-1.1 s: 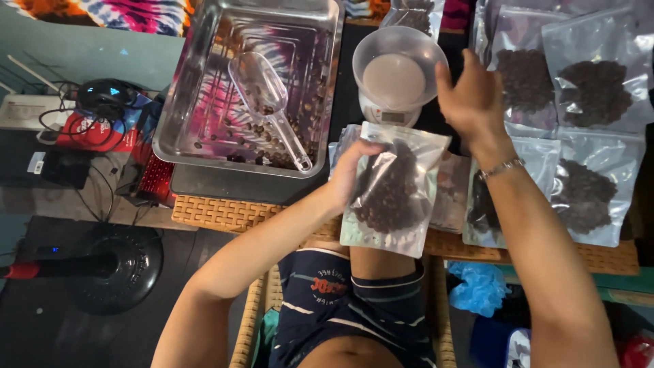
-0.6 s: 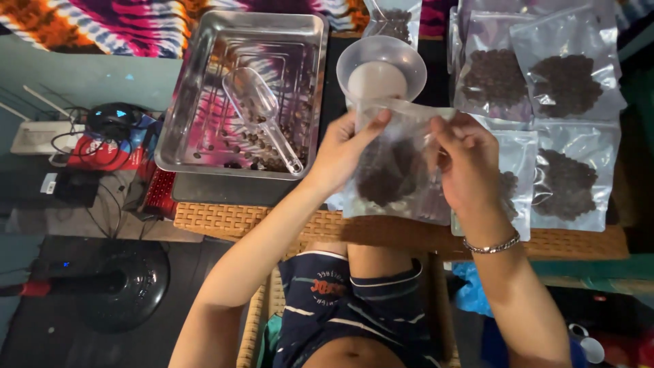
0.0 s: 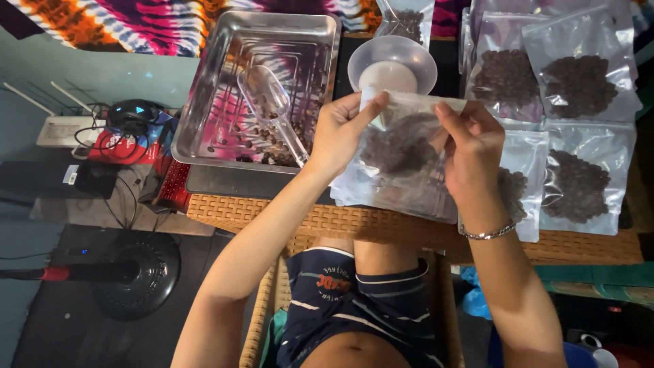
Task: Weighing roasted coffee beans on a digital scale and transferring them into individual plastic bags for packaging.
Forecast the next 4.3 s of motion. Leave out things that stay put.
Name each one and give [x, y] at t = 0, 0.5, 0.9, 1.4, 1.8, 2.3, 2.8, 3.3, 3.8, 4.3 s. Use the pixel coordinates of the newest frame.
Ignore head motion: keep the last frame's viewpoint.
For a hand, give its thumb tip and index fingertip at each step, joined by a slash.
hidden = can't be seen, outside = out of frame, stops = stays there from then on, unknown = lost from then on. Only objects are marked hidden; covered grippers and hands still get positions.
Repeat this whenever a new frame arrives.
clear zip bag of coffee beans: [402, 146] [397, 146] [392, 145] [394, 136] [388, 111] [405, 65] [397, 66] outside outside [400, 5]
left hand: [390, 102]/[392, 95] [405, 100]/[400, 96] [408, 100]/[403, 98] [392, 94]/[396, 105] [370, 59]/[372, 97] [380, 29]/[367, 58] [373, 3]/outside outside outside [360, 23]/[364, 23]
right hand: [440, 104]/[449, 113] [424, 104]/[432, 112] [420, 106]/[429, 114] [435, 97]/[436, 122] [412, 112]/[422, 99] [445, 56]/[447, 75] [436, 45]/[438, 65] outside outside [427, 19]/[429, 6]

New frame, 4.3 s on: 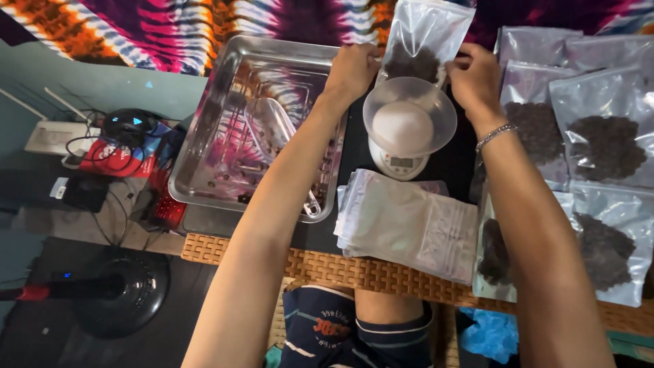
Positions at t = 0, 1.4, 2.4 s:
clear zip bag of coffee beans: [421, 49] [413, 92] [413, 92]
left hand: [376, 61]/[380, 59] [378, 198]/[440, 183] [371, 213]/[438, 208]
right hand: [448, 63]/[451, 49] [407, 276]/[415, 202] [402, 276]/[418, 214]

